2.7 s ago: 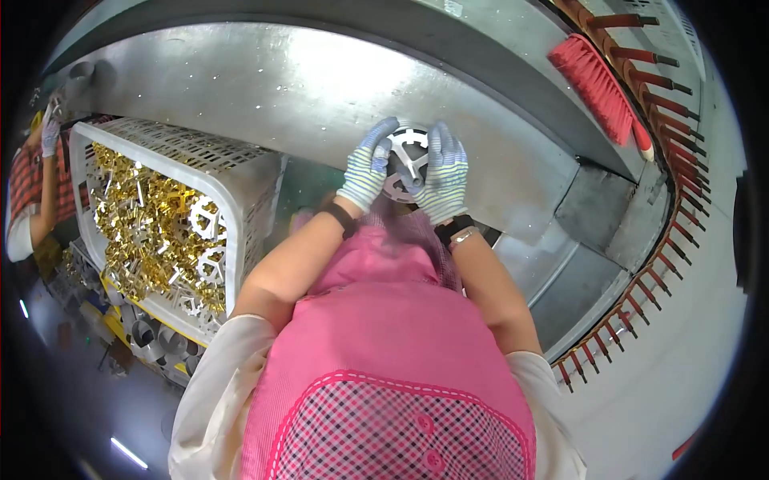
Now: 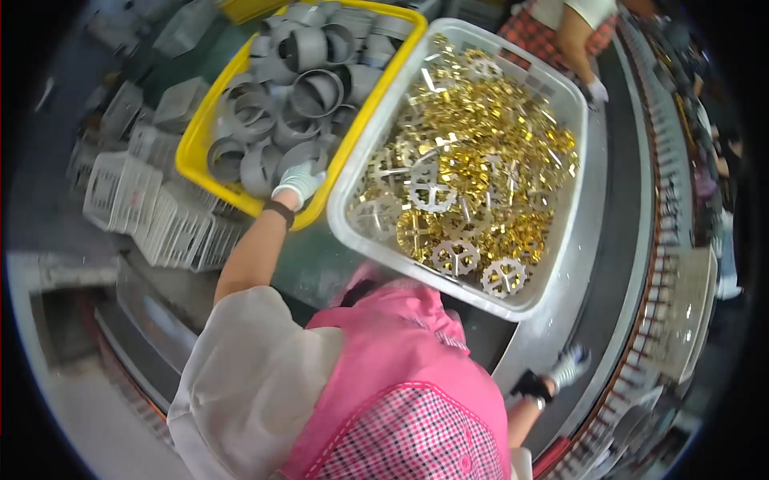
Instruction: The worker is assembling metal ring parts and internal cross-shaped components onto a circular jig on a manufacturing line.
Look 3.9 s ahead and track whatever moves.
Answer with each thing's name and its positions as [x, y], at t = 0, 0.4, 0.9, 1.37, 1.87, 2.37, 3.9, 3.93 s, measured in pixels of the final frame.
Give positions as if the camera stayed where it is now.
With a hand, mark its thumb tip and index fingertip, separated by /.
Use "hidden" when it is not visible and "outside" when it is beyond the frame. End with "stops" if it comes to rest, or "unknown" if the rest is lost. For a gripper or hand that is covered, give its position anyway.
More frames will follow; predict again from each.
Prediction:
grey metal ring: [303, 163] [358, 214] [451, 300] [530, 372] [503, 409] [492, 408] [495, 419] [495, 419]
gold and silver spoked jig: [505, 277] [505, 277] [505, 277] [505, 277] [505, 277] [511, 274] [478, 435] [478, 433]
left hand: [332, 172]/[320, 161] [304, 188]/[312, 176] [346, 106]/[345, 91] [508, 374]/[512, 380] [493, 273]/[517, 252] [504, 286]/[517, 285] [497, 404]/[505, 398] [496, 394]/[502, 388]
right hand: [586, 362]/[594, 360] [484, 286]/[496, 275] [489, 323]/[496, 314] [524, 389]/[518, 374] [504, 420]/[497, 411] [493, 428]/[486, 425] [483, 437]/[492, 436] [483, 435]/[494, 434]

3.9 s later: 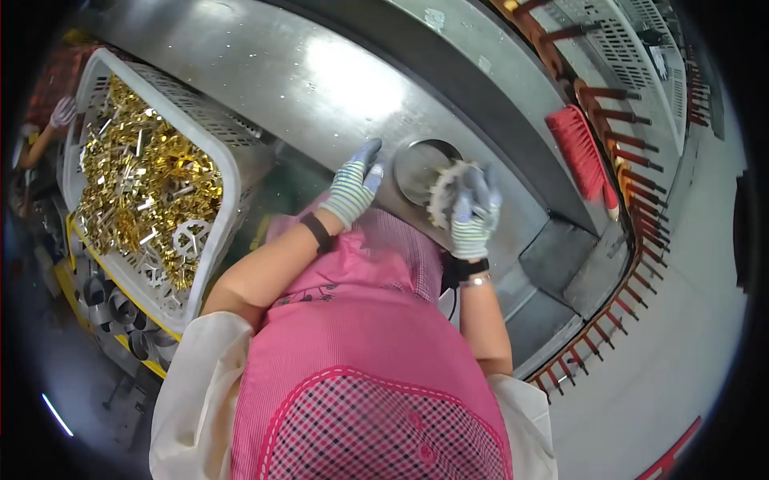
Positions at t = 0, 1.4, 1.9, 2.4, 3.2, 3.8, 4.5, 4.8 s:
grey metal ring: [428, 173] [437, 180] [442, 193] [374, 463] outside outside [686, 147] [474, 393]
gold and silver spoked jig: [453, 196] [436, 183] [443, 187] [416, 199] [415, 309] [444, 327] hidden hidden
left hand: [378, 164]/[381, 144] [412, 176]/[417, 155] [419, 174]/[404, 144] [342, 259]/[374, 136] [362, 307]/[404, 245] [377, 311]/[380, 290] [189, 323]/[157, 317] [156, 320]/[145, 323]
right hand: [461, 189]/[470, 169] [435, 183]/[443, 163] [445, 182]/[457, 163] [477, 247]/[493, 169] [405, 306]/[394, 297] [448, 323]/[431, 318] [619, 122]/[632, 111] [578, 91]/[586, 81]

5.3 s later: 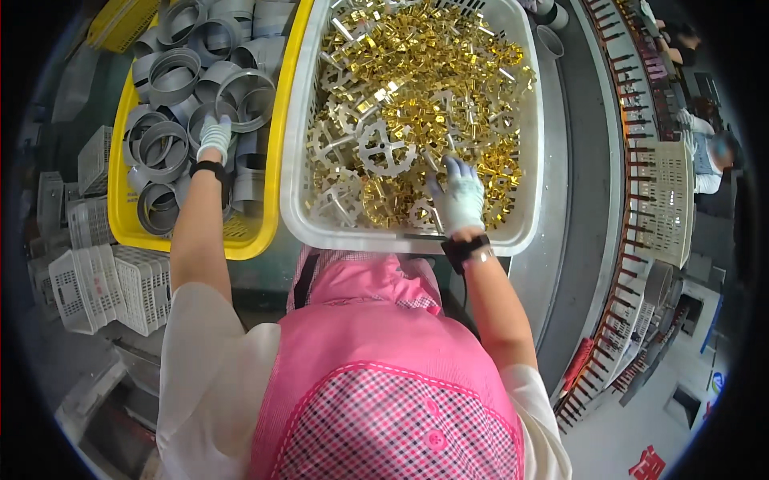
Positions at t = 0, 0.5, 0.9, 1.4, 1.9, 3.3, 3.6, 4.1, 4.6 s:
grey metal ring: [246, 100] [246, 100] [266, 27] [497, 131] [516, 307] [528, 319] [529, 321] [525, 323] [540, 329]
gold and silver spoked jig: [430, 214] [468, 203] [508, 295] [499, 305] [486, 351] [494, 316] [492, 315] [484, 313] [500, 315]
left hand: [229, 113]/[211, 111] [246, 85]/[222, 88] [262, 40]/[236, 29] [442, 145]/[456, 141] [493, 310]/[495, 310] [512, 303]/[515, 296] [517, 300]/[518, 295] [518, 302]/[517, 298] [532, 307]/[523, 295]
right hand: [432, 180]/[445, 161] [472, 211]/[477, 203] [517, 299]/[520, 296] [523, 320]/[518, 320] [507, 362]/[501, 361] [508, 321]/[517, 320] [516, 328]/[526, 327] [518, 323]/[513, 314] [539, 328]/[532, 318]

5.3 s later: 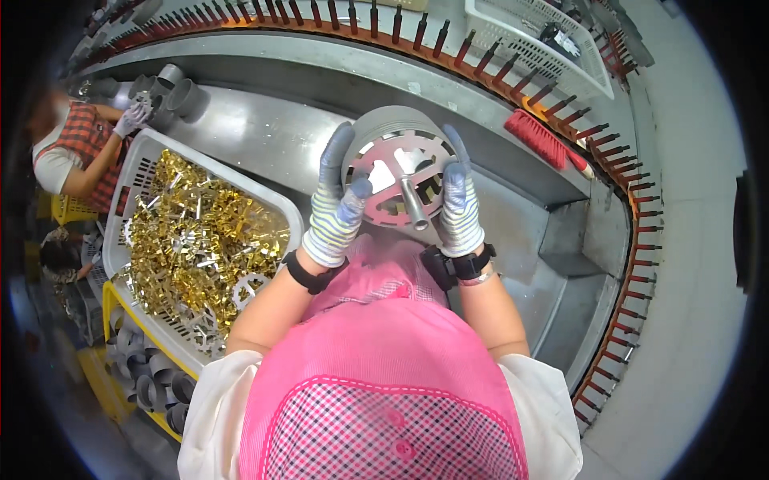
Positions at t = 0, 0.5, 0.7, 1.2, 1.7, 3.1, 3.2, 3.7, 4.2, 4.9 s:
grey metal ring: [398, 156] [503, 214] [546, 119] [569, 54] [504, 9] outside outside hidden hidden hidden
gold and silver spoked jig: [402, 179] [433, 207] [503, 134] [573, 54] hidden hidden hidden hidden hidden hidden
grey metal ring: hidden hidden hidden hidden [200, 430] [200, 430] [198, 431] [207, 429] [187, 300] [389, 188]
gold and silver spoked jig: [250, 292] [250, 292] [250, 292] [250, 292] [250, 292] [250, 292] [250, 292] [259, 308] [264, 250] [462, 242]
left hand: [371, 184]/[348, 130] [424, 221]/[431, 161] [415, 199]/[408, 126] [256, 301]/[222, 283] [215, 402]/[198, 398] [223, 424]/[210, 429] [212, 425]/[196, 433] [208, 420]/[198, 438] [155, 320]/[175, 292] [360, 181]/[376, 186]
right hand: [457, 164]/[442, 128] [430, 224]/[419, 237] [489, 163]/[484, 162] [534, 82]/[537, 71] [507, 51]/[511, 42] [341, 55]/[348, 52] [256, 188]/[254, 180] [279, 310]/[268, 314] [272, 226]/[269, 224] [485, 235]/[483, 235]

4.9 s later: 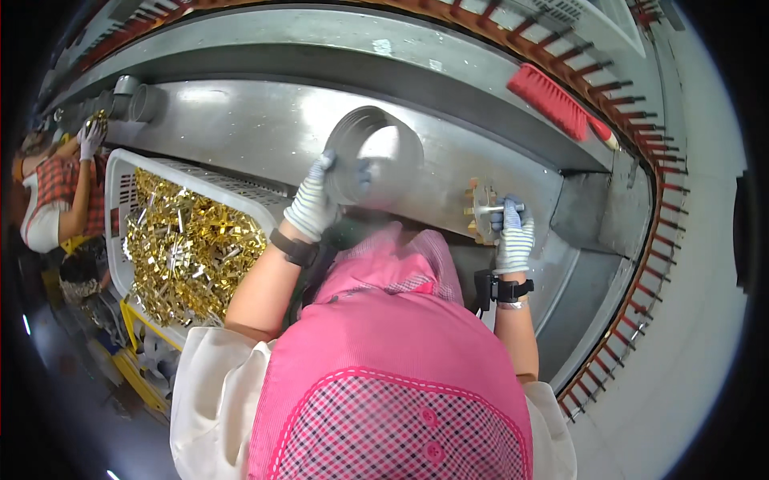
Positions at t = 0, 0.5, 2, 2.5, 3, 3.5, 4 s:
grey metal ring: [374, 158] [410, 189] [411, 183] [418, 192] [415, 193] [415, 198] [369, 187]
gold and silver spoked jig: [482, 211] [462, 195] [425, 191] [426, 199] [421, 200] [421, 201] [397, 199]
left hand: [334, 155]/[361, 152] [400, 223]/[413, 206] [400, 185]/[400, 170] [398, 177]/[402, 168] [400, 183]/[394, 170] [415, 227]/[383, 190] [353, 203]/[345, 158]
right hand: [512, 200]/[508, 198] [470, 200]/[471, 191] [421, 203]/[422, 189] [456, 178]/[445, 177] [453, 178]/[443, 178] [451, 177]/[442, 177] [453, 167]/[434, 147]

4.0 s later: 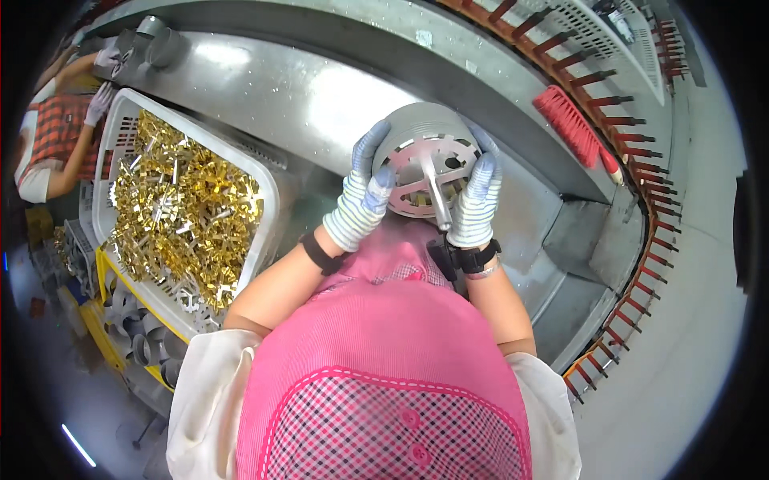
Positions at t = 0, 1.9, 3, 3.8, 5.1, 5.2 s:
grey metal ring: [427, 150] outside outside hidden hidden hidden
grey metal ring: hidden [172, 346] [158, 350] [344, 243] [412, 233] [413, 234]
gold and silver spoked jig: hidden [194, 268] [187, 267] [451, 235] [417, 235] [417, 236]
left hand: [389, 170]/[382, 127] [188, 343]/[182, 342] [160, 370]/[162, 361] [311, 258]/[317, 241] [393, 225]/[399, 208] [393, 224]/[399, 208]
right hand: [491, 155]/[467, 135] [285, 140]/[283, 124] [180, 276]/[178, 264] [472, 241]/[454, 221] [412, 239]/[417, 237] [411, 240]/[416, 237]

